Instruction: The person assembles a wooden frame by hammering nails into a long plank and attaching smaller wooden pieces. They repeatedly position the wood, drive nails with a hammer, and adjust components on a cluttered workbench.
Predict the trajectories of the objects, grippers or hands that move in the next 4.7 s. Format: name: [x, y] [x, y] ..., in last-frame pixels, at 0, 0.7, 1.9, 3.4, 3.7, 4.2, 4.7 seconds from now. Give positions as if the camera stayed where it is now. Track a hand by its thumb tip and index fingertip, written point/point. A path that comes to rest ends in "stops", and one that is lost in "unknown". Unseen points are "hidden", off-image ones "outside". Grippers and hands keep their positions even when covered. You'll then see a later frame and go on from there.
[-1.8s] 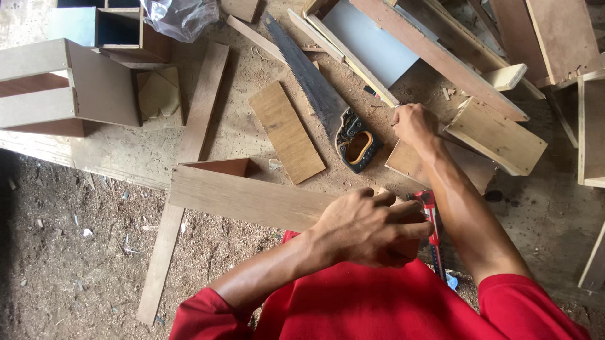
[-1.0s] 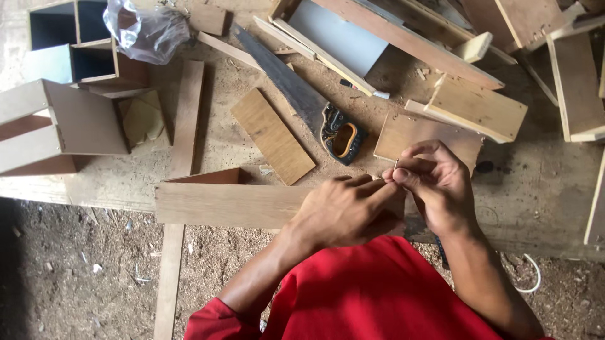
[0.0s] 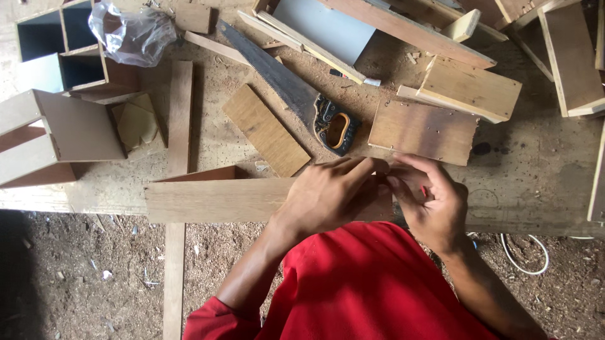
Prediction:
red claw hammer: [424, 192] [424, 192] [424, 192] [424, 192] [424, 192] [424, 192] [435, 203]
left hand: [380, 196]/[376, 171] [374, 195]/[382, 179] [383, 188]/[391, 175] [382, 188]/[392, 173] [388, 188]/[396, 176] [395, 185]/[392, 176] [388, 183]/[390, 177]
right hand: [393, 182]/[400, 155] [382, 229]/[395, 168] [379, 225]/[394, 161] [383, 218]/[397, 164] [382, 221]/[396, 164] [380, 220]/[399, 160] [422, 171]/[425, 166]

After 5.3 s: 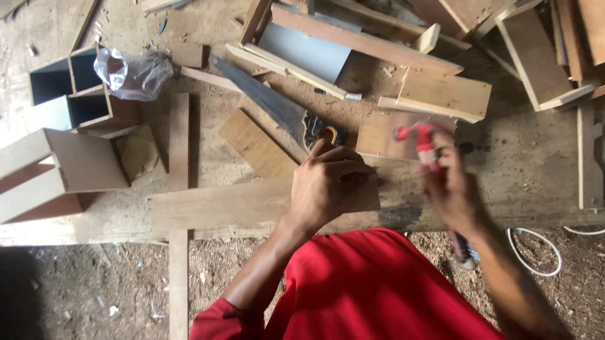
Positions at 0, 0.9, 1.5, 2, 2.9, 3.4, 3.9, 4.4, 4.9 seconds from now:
red claw hammer: [438, 179] [427, 180] [430, 179] [431, 181] [434, 176] [426, 180] [451, 170] [454, 176] [447, 176]
left hand: [365, 179]/[369, 172] [364, 176]/[367, 171] [367, 172]/[370, 168] [370, 175]/[372, 169] [371, 175]/[370, 165] [371, 177]/[373, 160] [377, 182]/[374, 161] [380, 184]/[370, 175] [383, 186]/[376, 174]
right hand: [427, 168]/[432, 142] [435, 203]/[426, 168] [436, 208]/[427, 173] [432, 207]/[416, 165] [439, 201]/[429, 162] [429, 206]/[418, 176] [445, 195]/[444, 170] [438, 197]/[437, 182] [451, 194]/[450, 184]

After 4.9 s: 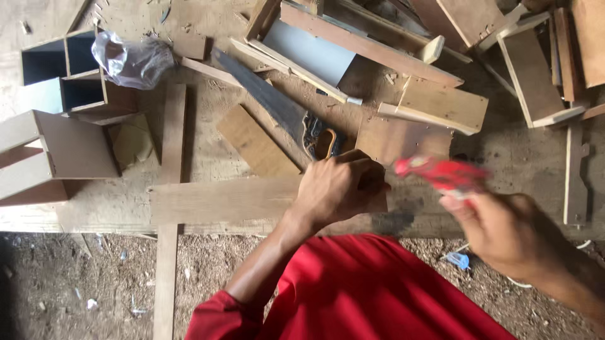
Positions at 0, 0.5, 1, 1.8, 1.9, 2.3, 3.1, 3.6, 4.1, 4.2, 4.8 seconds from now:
long plywood frame assembly: [269, 198] [268, 198] [270, 197] [266, 194] [268, 195] [266, 197] [266, 196] [264, 193] [257, 190] [258, 190] [288, 195]
red claw hammer: [452, 181] [434, 182] [433, 181] [448, 176] [446, 176] [421, 185] [421, 185] [396, 184] [395, 183] [392, 183] [389, 187]
left hand: [389, 188]/[382, 176] [386, 184]/[378, 175] [387, 183]/[380, 171] [370, 189]/[373, 164] [371, 187]/[375, 177] [376, 190]/[379, 182] [370, 188]/[376, 182] [368, 212]/[384, 162] [358, 208]/[371, 149] [357, 214]/[370, 153] [318, 228]/[343, 157]
right hand: [455, 199]/[453, 190] [439, 202]/[441, 198] [438, 196]/[441, 194] [446, 197]/[445, 188] [430, 196]/[431, 189] [416, 205]/[415, 194] [427, 200]/[424, 194] [366, 217]/[382, 155] [367, 211]/[373, 169] [362, 211]/[372, 170] [348, 239]/[366, 166]

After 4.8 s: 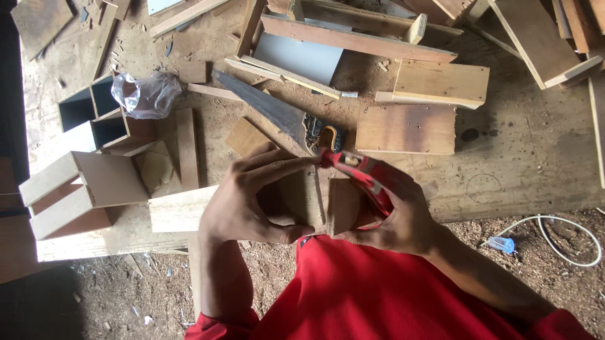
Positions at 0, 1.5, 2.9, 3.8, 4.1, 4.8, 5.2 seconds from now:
long plywood frame assembly: [269, 200] [278, 208] [275, 197] [290, 194] [286, 195] stops
red claw hammer: [371, 182] [363, 182] [387, 174] [447, 151] [455, 178] [444, 166] [467, 166]
left hand: [302, 230]/[315, 158] [307, 254]/[324, 180] [363, 190]/[361, 170] [393, 171]/[393, 155] [392, 169]/[393, 133] [394, 168]/[398, 139] [387, 169]/[389, 134]
right hand: [337, 238]/[344, 164] [343, 240]/[338, 178] [370, 215]/[365, 158] [441, 164]/[434, 137] [453, 198]/[447, 178] [461, 189]/[454, 170] [459, 185]/[457, 164]

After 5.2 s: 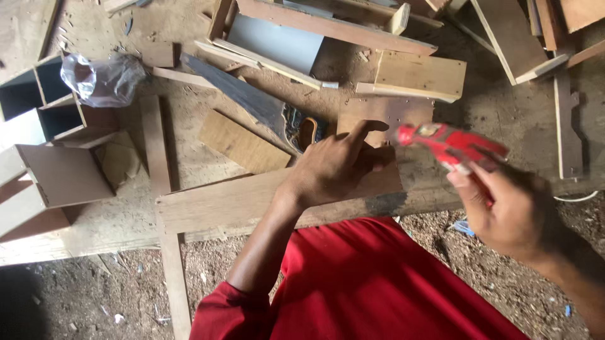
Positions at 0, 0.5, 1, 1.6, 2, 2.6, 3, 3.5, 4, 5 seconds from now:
long plywood frame assembly: [274, 195] [273, 195] [273, 195] [272, 190] [270, 188] [272, 188] [276, 187] [276, 189] [272, 190] [225, 211]
red claw hammer: [458, 161] [474, 150] [428, 166] [425, 164] [410, 162] [412, 158] [460, 146] [434, 170] [431, 158] [383, 183]
left hand: [379, 165]/[381, 128] [372, 173]/[372, 130] [374, 169]/[372, 129] [380, 167]/[388, 135] [367, 201]/[384, 135] [372, 198]/[383, 138] [384, 198]/[379, 139] [390, 200]/[386, 144] [391, 205]/[394, 129] [303, 219]/[295, 160]
right hand: [450, 180]/[448, 159] [464, 175]/[467, 155] [435, 191]/[434, 169] [380, 204]/[404, 139] [377, 190]/[389, 142] [374, 184]/[387, 142] [437, 151]/[433, 142] [434, 188]/[430, 166] [405, 151]/[404, 133] [372, 184]/[370, 175]

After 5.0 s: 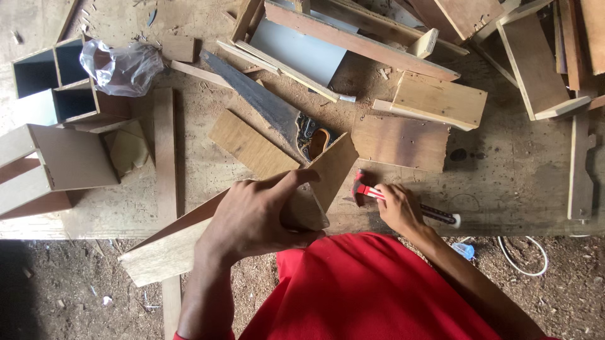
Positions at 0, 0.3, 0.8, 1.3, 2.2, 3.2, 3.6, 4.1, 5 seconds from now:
long plywood frame assembly: [241, 225] [241, 224] [241, 215] [235, 194] [226, 123] [239, 184] [247, 213] [253, 208] [267, 210]
red claw hammer: [392, 198] [391, 194] [390, 190] [390, 190] [390, 190] [390, 190] [400, 192] [439, 202] [403, 198]
left hand: [320, 240]/[316, 178] [320, 238]/[315, 176] [320, 229]/[310, 168] [319, 207]/[304, 145] [290, 121]/[277, 66] [298, 216]/[306, 165] [337, 253]/[347, 191] [351, 233]/[363, 165] [373, 232]/[377, 175]
right hand: [380, 198]/[379, 188] [380, 198]/[378, 188] [392, 131]/[391, 133] [362, 88]/[363, 68] [337, 105]/[334, 100] [381, 136]/[376, 135] [386, 196]/[391, 182] [431, 203]/[436, 193] [401, 202]/[401, 195]

